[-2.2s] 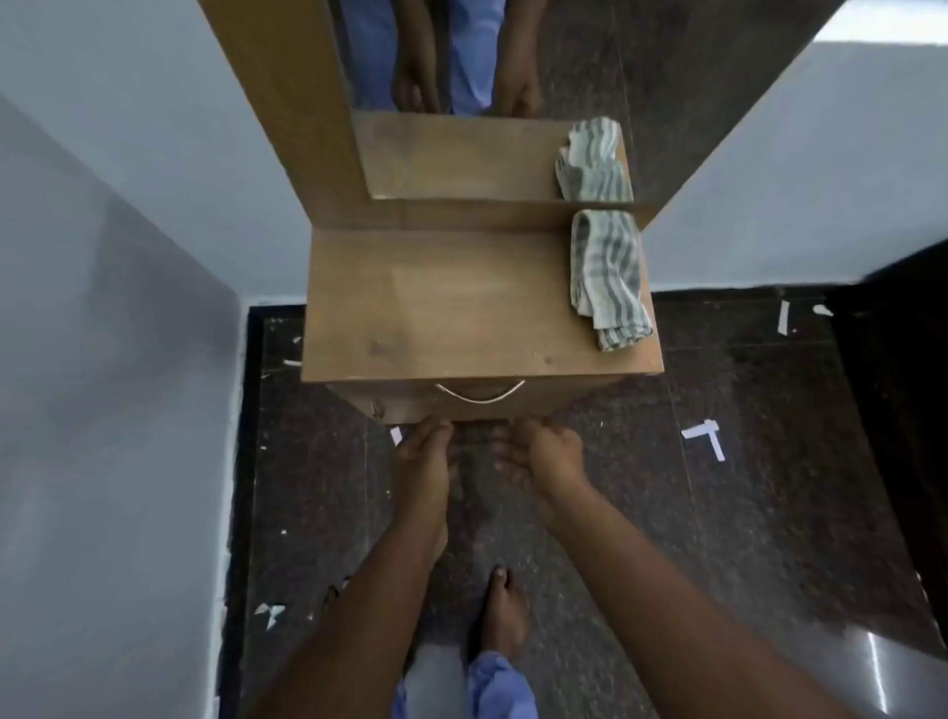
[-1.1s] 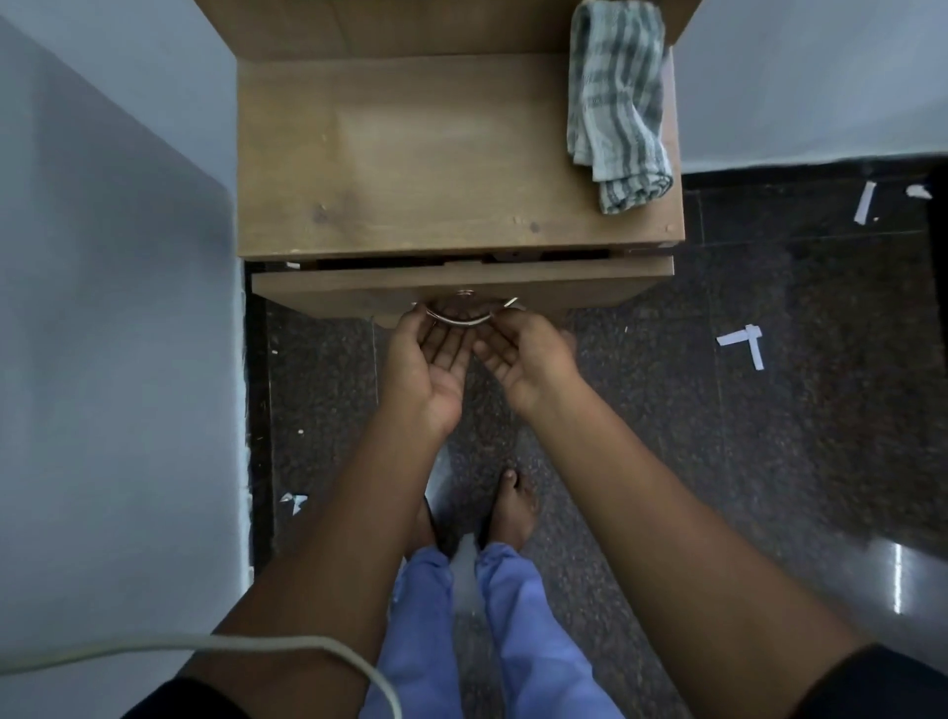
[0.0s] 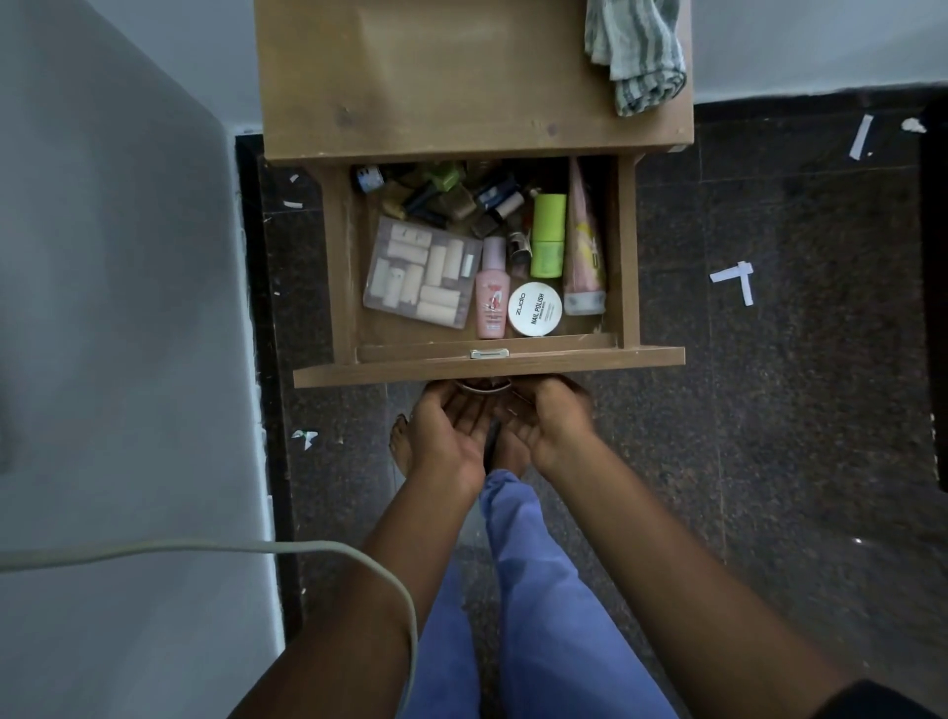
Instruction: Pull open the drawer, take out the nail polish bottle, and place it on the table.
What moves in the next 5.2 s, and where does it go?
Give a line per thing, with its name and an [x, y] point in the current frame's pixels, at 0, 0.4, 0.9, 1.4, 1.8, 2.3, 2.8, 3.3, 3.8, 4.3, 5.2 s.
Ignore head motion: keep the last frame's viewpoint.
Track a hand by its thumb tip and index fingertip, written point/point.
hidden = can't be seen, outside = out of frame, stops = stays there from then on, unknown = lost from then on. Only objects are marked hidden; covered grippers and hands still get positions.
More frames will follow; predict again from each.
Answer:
wooden drawer: [483, 267] [483, 272] [483, 289] stops
dark nail polish with white cap: [499, 212] [499, 212] [499, 212] [499, 212] [499, 212] hidden hidden hidden [478, 212] [416, 119] outside
clear nail polish with wide black cap: [518, 249] [518, 249] [518, 249] [518, 249] hidden hidden hidden hidden [515, 240] [488, 111] outside
left hand: [461, 378]/[474, 370] [463, 394]/[472, 385] [464, 412]/[469, 397] [493, 398]/[511, 433] [473, 270]/[480, 262] [476, 253]/[481, 243] [496, 243]/[482, 249] [494, 241]/[493, 230] [480, 231]/[480, 208] [424, 156]/[413, 114] outside
right hand: [510, 382]/[510, 365] [517, 392]/[513, 376] [519, 412]/[514, 396] [510, 403]/[508, 418] [514, 274]/[514, 260] [521, 275]/[513, 222] [521, 272]/[517, 252] [514, 277]/[515, 235] [513, 267]/[520, 241] [474, 126]/[479, 105] outside

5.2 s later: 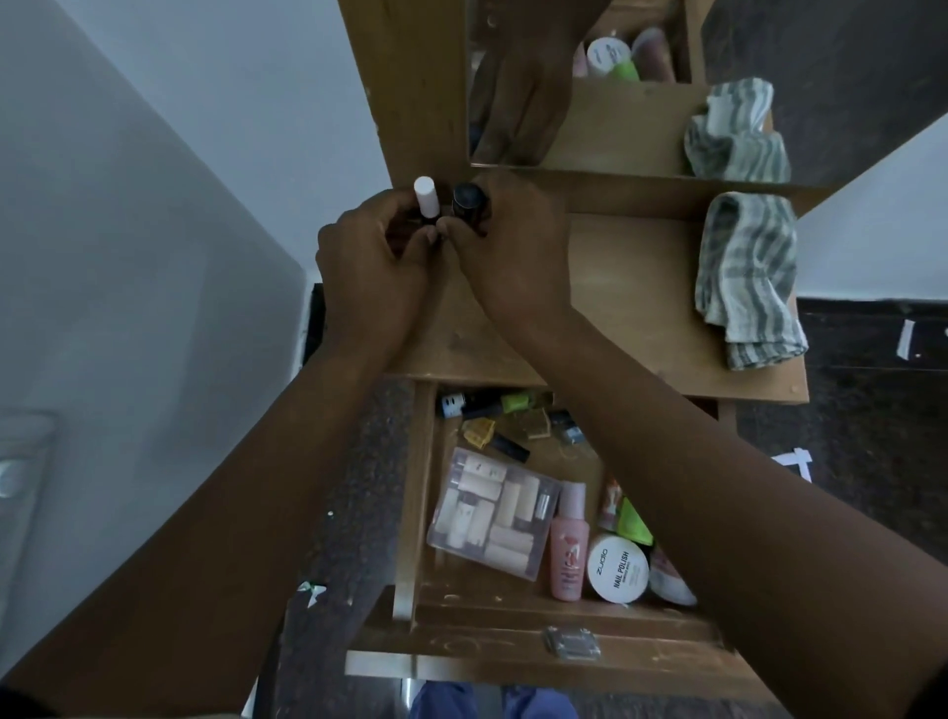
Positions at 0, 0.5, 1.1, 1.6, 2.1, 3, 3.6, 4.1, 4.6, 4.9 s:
beige nail polish with black cap: hidden hidden hidden hidden [556, 446] [520, 218] [519, 229] stops
blue nail polish bottle: [570, 431] [570, 431] [577, 430] [583, 438] [629, 393] [543, 202] [543, 212] stops
green nail polish with black cap: [510, 403] [510, 403] [510, 403] [510, 403] [510, 403] [510, 403] [510, 403] [510, 403] [523, 414] [511, 446]
small peach nail polish: [577, 400] [577, 400] [577, 400] [577, 400] [577, 400] [577, 400] hidden hidden [566, 427] [588, 444]
left hand: [434, 217]/[432, 191] [427, 302]/[412, 271] [540, 439]/[549, 415] [523, 452]/[535, 446] [565, 457]/[556, 442] [519, 223]/[515, 213] [543, 387]/[538, 368] [514, 425]/[511, 396] [512, 435]/[501, 423] [526, 465]/[516, 426]
right hand: [452, 219]/[471, 202] [523, 289]/[538, 269] [613, 450]/[599, 432] [608, 445]/[604, 435] [623, 409]/[634, 390] [541, 229]/[530, 198] [596, 356]/[593, 361] [600, 442]/[593, 435] [581, 446]/[586, 438] [578, 447]/[585, 439]

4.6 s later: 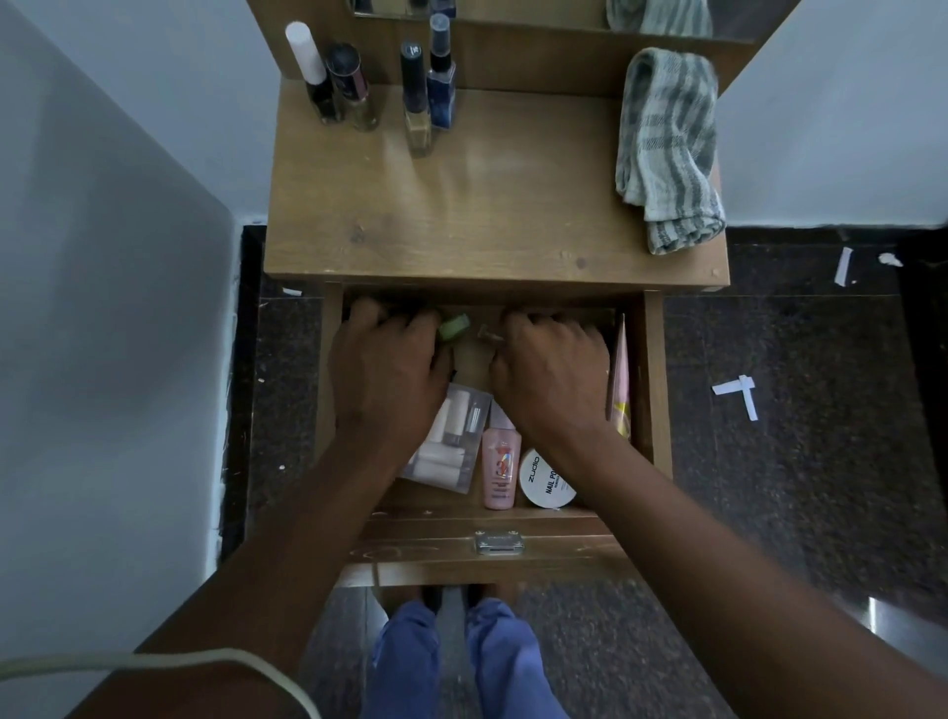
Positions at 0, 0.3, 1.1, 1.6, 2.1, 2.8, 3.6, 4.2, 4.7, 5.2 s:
green nail polish with black cap: [450, 328] [428, 352] [315, 130] [328, 135] stops
small peach nail polish: [493, 336] [506, 340] [359, 133] [370, 132] stops
grey nail polish with black cap: [383, 315] [383, 315] [383, 315] [383, 315] [383, 315] [380, 265] [374, 193] [382, 191] stops
yellow nail polish with black cap: [409, 351] [409, 351] [409, 351] [409, 351] [409, 351] [433, 358] [451, 178] [423, 160] stops
left hand: [436, 349]/[426, 337] [444, 369]/[430, 328] [335, 133]/[314, 112] [337, 180]/[284, 128] [367, 368]/[381, 359] [390, 328]/[396, 329] [396, 199]/[367, 170] [404, 212]/[369, 166] [517, 363]/[512, 342] [549, 389]/[523, 396]
right hand: [510, 356]/[514, 348] [497, 345]/[504, 337] [361, 153]/[373, 161] [387, 183]/[388, 162] [438, 344]/[445, 351] [447, 367]/[461, 359] [449, 159]/[458, 135] [422, 164]/[437, 139] [585, 346]/[586, 334] [565, 335]/[568, 329]

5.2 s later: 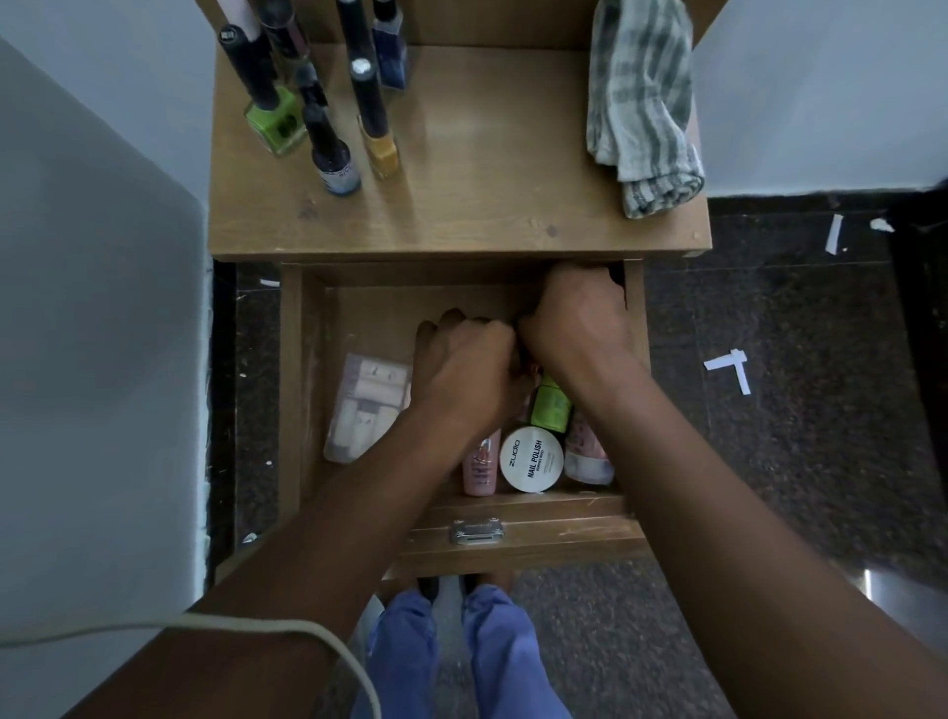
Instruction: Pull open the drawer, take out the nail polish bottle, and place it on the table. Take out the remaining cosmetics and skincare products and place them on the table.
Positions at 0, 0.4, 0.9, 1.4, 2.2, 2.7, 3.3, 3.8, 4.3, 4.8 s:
pink and red lip balm: [526, 393] [527, 380] [492, 367] [341, 255] [224, 132] [233, 139] [240, 156] stops
clear nail polish with wide black cap: [535, 310] [537, 301] [542, 312] [434, 202] [276, 176] [283, 177] stops
pink bottle with pale cap: [481, 463] [481, 463] [481, 463] [481, 463] [481, 463] [481, 463] [481, 463] [471, 440] [476, 351] [466, 27]
clear plastic box of false nails: [379, 409] [379, 409] [379, 409] [379, 409] [379, 409] [379, 409] [379, 409] [390, 419] [412, 418] [411, 428]
left hand: [527, 368]/[500, 376] [531, 390]/[499, 386] [499, 377]/[485, 363] [361, 265]/[338, 240] [248, 149]/[228, 103] [262, 163]/[231, 119] [238, 269]/[199, 242] [452, 417]/[450, 358] [437, 460]/[428, 358] [432, 476]/[418, 372]
right hand: [541, 310]/[546, 305] [533, 322]/[534, 310] [528, 328]/[564, 287] [431, 241]/[459, 192] [290, 204]/[305, 163] [298, 216]/[315, 179] [440, 308]/[443, 318] [466, 431]/[505, 367] [460, 364]/[478, 357] [450, 56]/[479, 25]

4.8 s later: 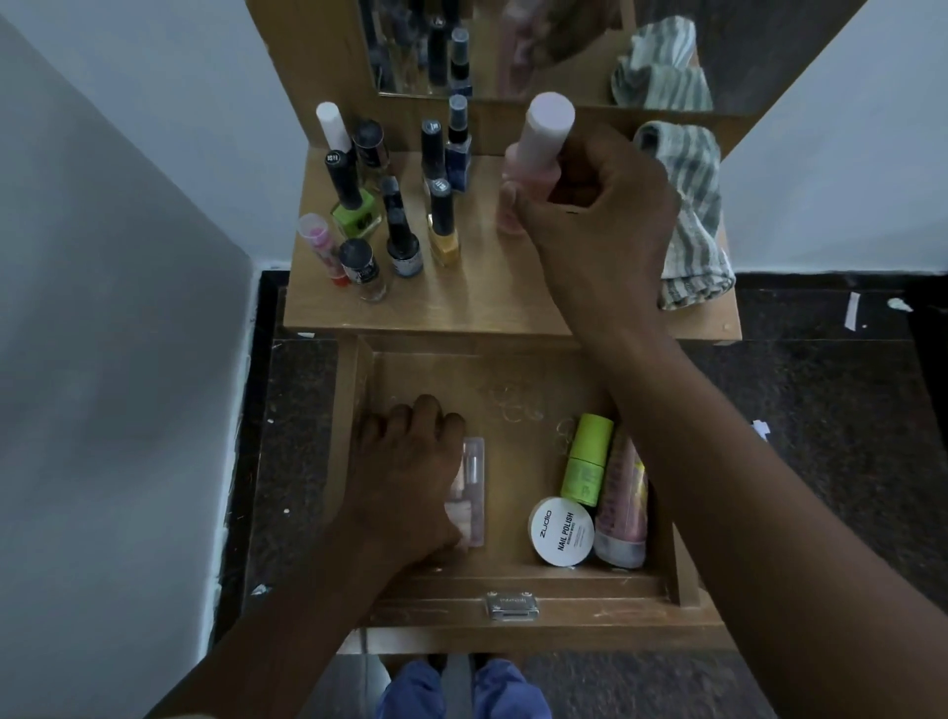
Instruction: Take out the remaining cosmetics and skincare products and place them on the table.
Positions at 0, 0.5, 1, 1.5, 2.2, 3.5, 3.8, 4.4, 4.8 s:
pink bottle with pale cap: [533, 163] [512, 139] stops
clear plastic box of false nails: [444, 492] [468, 472] [489, 463] [553, 335] [541, 286] stops
lime green cylindrical bottle: [587, 460] [587, 460] [587, 460] [587, 460] [587, 460] [569, 450] [559, 457] [571, 405] [611, 226]
round white nail polish remover jar: [561, 531] [561, 531] [561, 531] [561, 531] [561, 531] [561, 534] [555, 535] [499, 459] [479, 327]
left hand: [464, 543]/[455, 437] [478, 433]/[482, 415] [467, 395]/[472, 388] [495, 389]/[432, 332] [487, 347]/[474, 299] [562, 536]/[554, 490] [566, 534]/[556, 497] [485, 452]/[475, 426] [466, 347]/[438, 309]
right hand: [514, 178]/[539, 154] [495, 184]/[524, 150] [545, 402]/[541, 399] [634, 347]/[622, 338] [599, 321]/[618, 289] [566, 474]/[566, 407] [549, 478]/[560, 412] [549, 429]/[586, 368] [577, 262]/[638, 198]

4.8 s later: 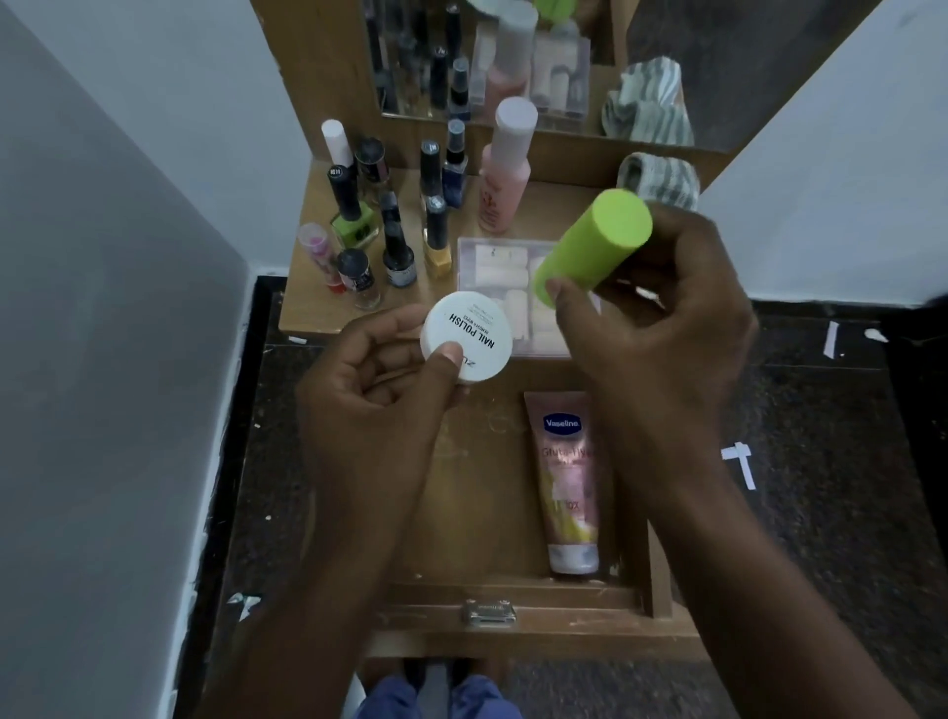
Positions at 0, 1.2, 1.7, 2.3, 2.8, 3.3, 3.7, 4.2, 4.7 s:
lime green cylindrical bottle: [592, 248] [542, 164] stops
round white nail polish remover jar: [467, 336] [499, 298] [581, 226] [581, 206] stops
pink Vaseline lotion tube: [564, 480] [564, 480] [564, 480] [564, 480] [564, 480] [564, 480] [563, 477] [526, 485] [349, 503]
left hand: [454, 355]/[430, 318] [488, 315]/[456, 286] [561, 337]/[537, 271] [554, 375]/[559, 348] [536, 370]/[557, 346] [532, 352]/[556, 329] [531, 452]/[520, 416] [503, 469]/[508, 464] [336, 524]/[351, 511]
right hand: [561, 279]/[619, 223] [561, 241]/[562, 249] [613, 219]/[621, 223] [621, 198]/[619, 202] [609, 250]/[598, 236] [610, 378]/[607, 369] [553, 489]/[585, 453] [507, 484]/[530, 484] [348, 498]/[353, 493]

